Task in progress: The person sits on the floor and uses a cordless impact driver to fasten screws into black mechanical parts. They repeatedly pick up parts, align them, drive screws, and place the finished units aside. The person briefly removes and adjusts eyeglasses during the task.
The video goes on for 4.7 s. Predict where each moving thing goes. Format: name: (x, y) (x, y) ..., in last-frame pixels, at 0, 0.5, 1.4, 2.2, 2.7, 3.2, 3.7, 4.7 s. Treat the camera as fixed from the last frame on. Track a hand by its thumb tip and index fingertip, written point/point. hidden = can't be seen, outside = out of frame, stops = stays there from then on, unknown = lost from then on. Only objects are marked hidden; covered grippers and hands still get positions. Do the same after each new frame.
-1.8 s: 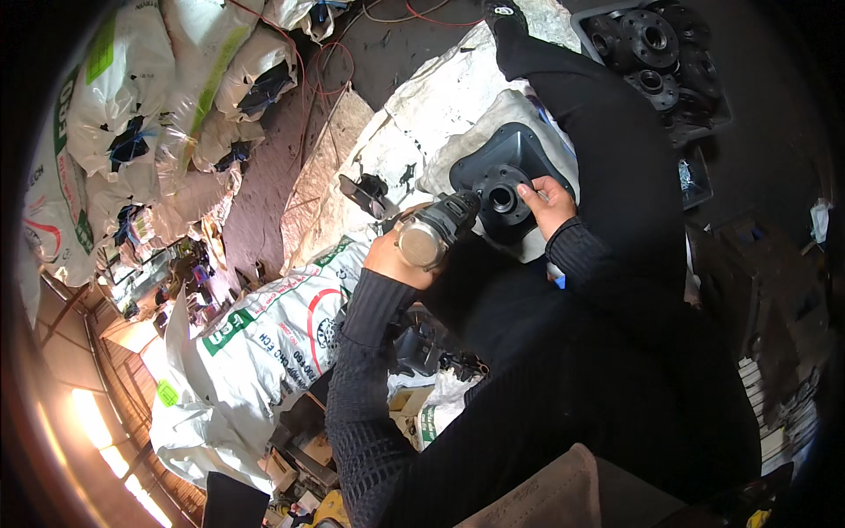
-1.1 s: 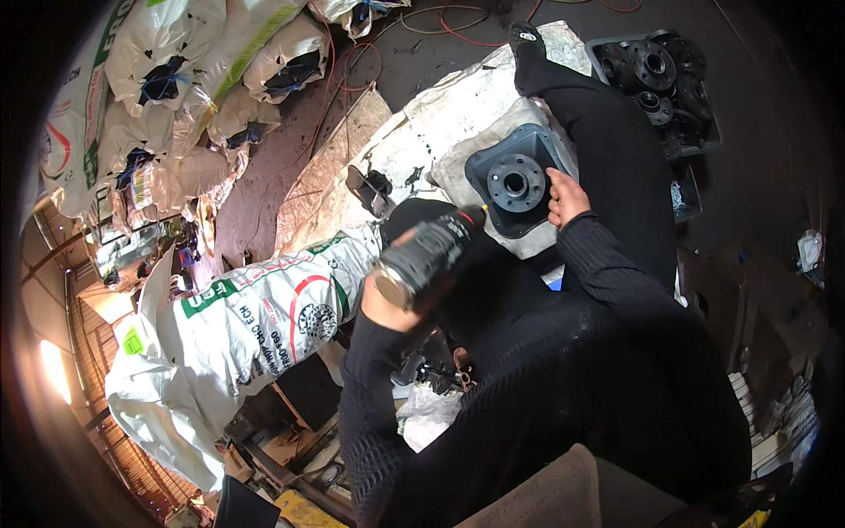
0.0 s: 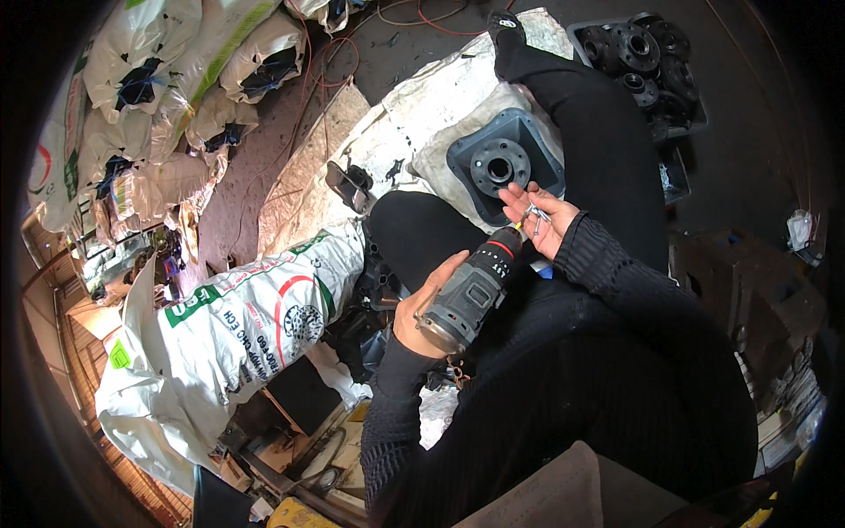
grey cordless drill: (473, 290) (435, 277) (503, 230) (456, 226) (458, 289) (462, 293) (467, 301) (449, 290)
left hand: (474, 308)/(463, 256) (439, 296)/(435, 250) (469, 249)/(484, 190) (454, 247)/(460, 197) (468, 308)/(464, 266) (479, 309)/(470, 263) (477, 316)/(471, 265) (466, 306)/(461, 267)
right hand: (530, 192)/(529, 185) (542, 192)/(533, 186) (523, 177)/(523, 181) (519, 178)/(522, 179) (538, 200)/(526, 192) (543, 194)/(531, 186) (541, 190)/(534, 187) (527, 199)/(517, 212)

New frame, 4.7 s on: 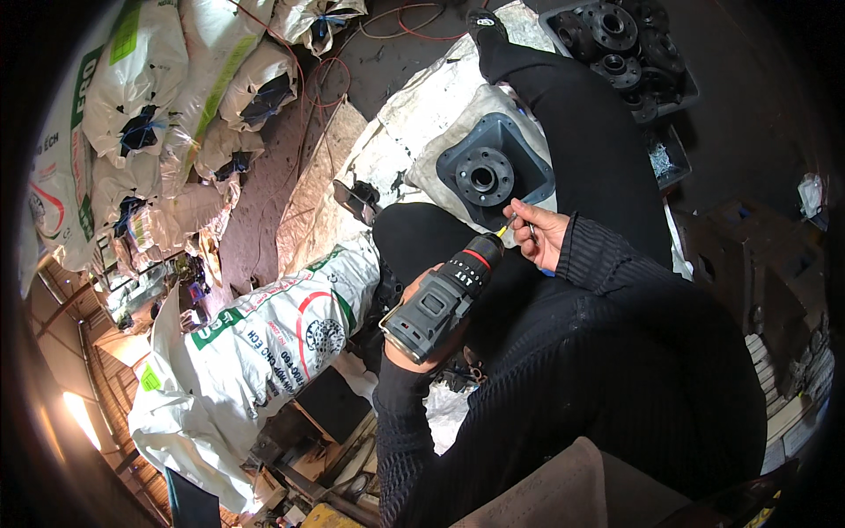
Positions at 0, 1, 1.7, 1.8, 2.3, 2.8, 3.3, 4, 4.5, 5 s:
grey cordless drill: (442, 298) (461, 232) (468, 223) (473, 221) (466, 294) (466, 294) (436, 305) (435, 287) (424, 205) (446, 196)
left hand: (461, 312)/(451, 276) (460, 254)/(465, 214) (463, 256)/(467, 211) (464, 253)/(468, 210) (480, 312)/(470, 272) (476, 311)/(464, 272) (456, 321)/(447, 282) (448, 306)/(441, 266) (433, 237)/(424, 192) (436, 213)/(444, 181)
right hand: (514, 201)/(508, 214) (501, 206)/(504, 206) (499, 204)/(499, 211) (497, 203)/(497, 213) (524, 211)/(514, 207) (515, 208)/(499, 210) (509, 217)/(501, 218) (513, 202)/(502, 206) (505, 188)/(509, 189) (500, 191)/(500, 188)

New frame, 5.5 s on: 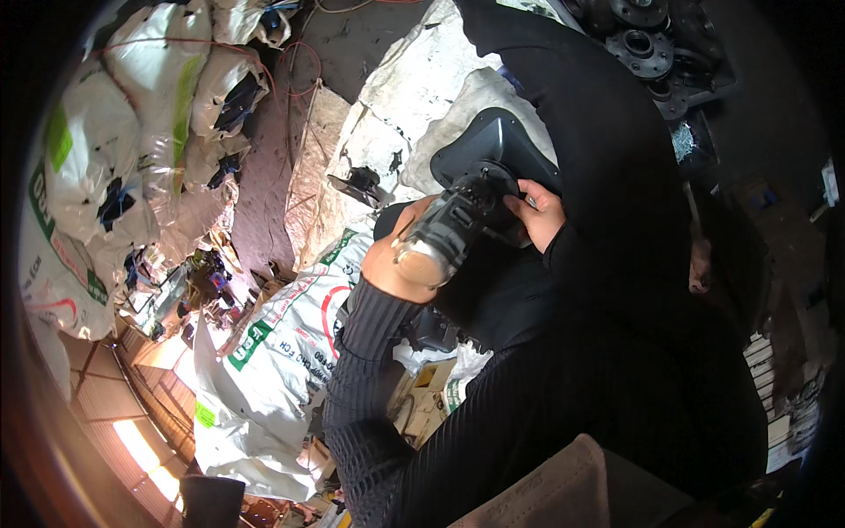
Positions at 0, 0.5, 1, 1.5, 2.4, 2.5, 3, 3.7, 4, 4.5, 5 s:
grey cordless drill: (444, 235) (516, 342) (492, 343) (492, 343) (492, 343) (492, 343) (492, 343) (503, 325) (438, 360) (448, 358) (474, 358)
black plastic horn with round flange: (495, 166) (492, 161) (335, 212) (395, 161) stops
black square plastic horn: hidden hidden (384, 286) (409, 219) (366, 239) (380, 222) (498, 176) stops
black round flange with holes: hidden hidden hidden hidden outside outside outside (486, 197) stops
handful of silver screws: hidden hidden hidden hidden hidden hidden hidden hidden (532, 216) (518, 230) hidden
left hand: (440, 256)/(438, 204) (511, 353)/(507, 306) (337, 215)/(344, 213) (410, 219)/(408, 223) (355, 289)/(352, 274) (376, 272)/(373, 259) (504, 194)/(494, 180) (503, 327)/(490, 297) (474, 356)/(439, 320) (475, 344)/(436, 314) (483, 342)/(456, 314)
right hand: (505, 198)/(507, 190) (505, 167)/(509, 159) (367, 185)/(365, 169) (632, 150)/(613, 112) (655, 5)/outside (648, 3)/outside outside (509, 188)/(496, 175) (522, 205)/(506, 190) (495, 209)/(489, 194) (499, 212)/(498, 197)

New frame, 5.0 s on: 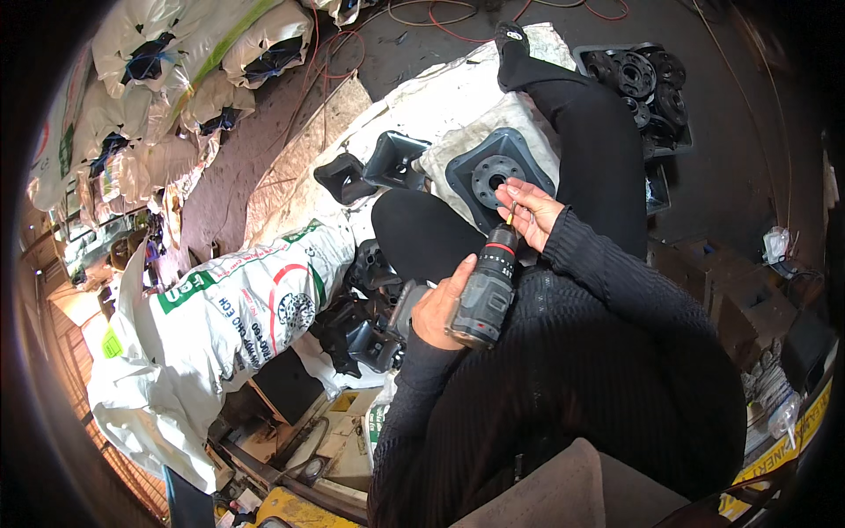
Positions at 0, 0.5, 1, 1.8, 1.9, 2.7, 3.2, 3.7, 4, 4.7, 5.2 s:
grey cordless drill: (487, 290) (448, 255) (445, 243) (450, 259) (451, 258) (467, 247) (478, 244) (474, 241) (461, 258) (457, 280) (451, 285)
black round flange with holes: (498, 182) (496, 184) (496, 197) (497, 206) (498, 206) (495, 196) (492, 191) (493, 191) (493, 186) (497, 180) (497, 180)
left hand: (478, 299)/(466, 257) (462, 278)/(439, 236) (457, 268)/(441, 223) (461, 284)/(442, 243) (463, 285)/(443, 243) (467, 277)/(458, 234) (470, 278)/(462, 240) (467, 272)/(461, 242) (473, 278)/(460, 237) (471, 291)/(458, 251) (465, 297)/(453, 259)
right hand: (512, 189)/(510, 182) (526, 164)/(524, 168) (503, 180)/(511, 189) (503, 193)/(514, 199) (503, 193)/(514, 200) (498, 176)/(510, 179) (491, 167)/(505, 165) (492, 166)/(504, 166) (494, 162)/(507, 161) (517, 187)/(497, 180) (512, 197)/(495, 180)

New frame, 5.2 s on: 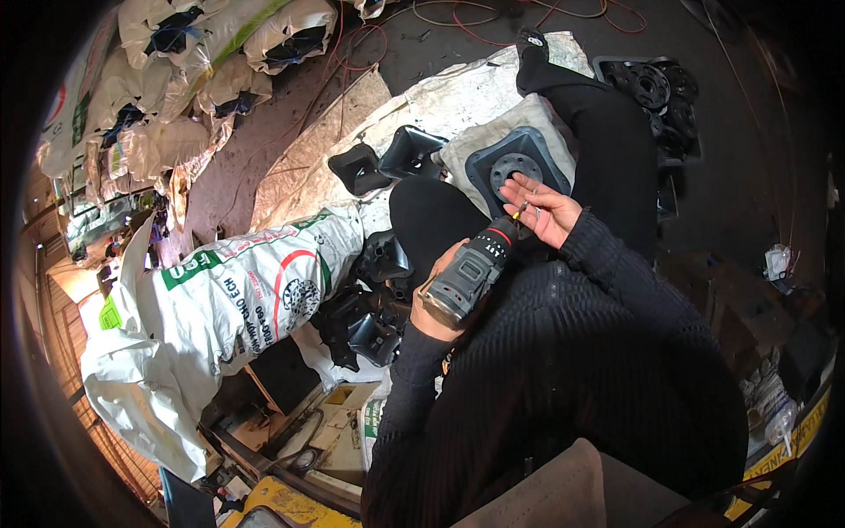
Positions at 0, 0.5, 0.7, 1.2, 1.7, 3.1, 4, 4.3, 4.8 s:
grey cordless drill: (470, 272) (473, 272) (465, 263) (454, 216) (464, 207) (487, 263) (466, 260) (462, 238) (463, 205)
handful of silver screws: (533, 211) (527, 207) (528, 205) hidden hidden (554, 200) hidden hidden hidden
left hand: (480, 287)/(471, 248) (476, 287)/(472, 244) (470, 283)/(465, 239) (467, 238)/(450, 196) (464, 235)/(454, 201) (493, 275)/(496, 236) (473, 293)/(472, 240) (474, 272)/(469, 221) (478, 232)/(470, 198)
right hand: (529, 194)/(514, 177) (526, 194)/(518, 188) (533, 190)/(521, 185) (531, 169)/(530, 173) (525, 173)/(524, 175) (556, 185)/(542, 179) (542, 214)/(537, 232) (544, 185)/(527, 206) (542, 174)/(526, 189)

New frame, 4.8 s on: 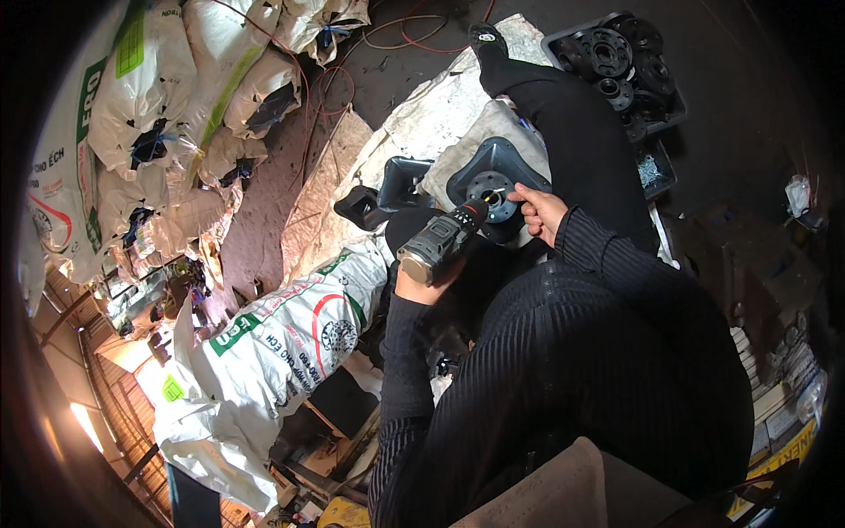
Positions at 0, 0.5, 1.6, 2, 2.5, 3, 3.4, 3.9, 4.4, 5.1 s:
grey cordless drill: (441, 242) (453, 257) (459, 208) (467, 211) (468, 276) (461, 290) (461, 292) (457, 290) (450, 288) (470, 254)
left hand: (460, 264)/(446, 233) (467, 274)/(459, 238) (462, 233)/(451, 190) (465, 235)/(450, 195) (481, 298)/(475, 266) (481, 314)/(471, 284) (480, 315)/(470, 286) (477, 312)/(466, 283) (468, 312)/(459, 285) (478, 276)/(465, 236)
right hand: (516, 184)/(507, 201) (504, 188)/(500, 204) (504, 193)/(507, 192) (504, 192)/(507, 191) (545, 184)/(516, 206) (535, 196)/(511, 203) (527, 209)/(507, 208) (525, 206)/(509, 219) (520, 216)/(515, 214) (510, 209)/(511, 216)

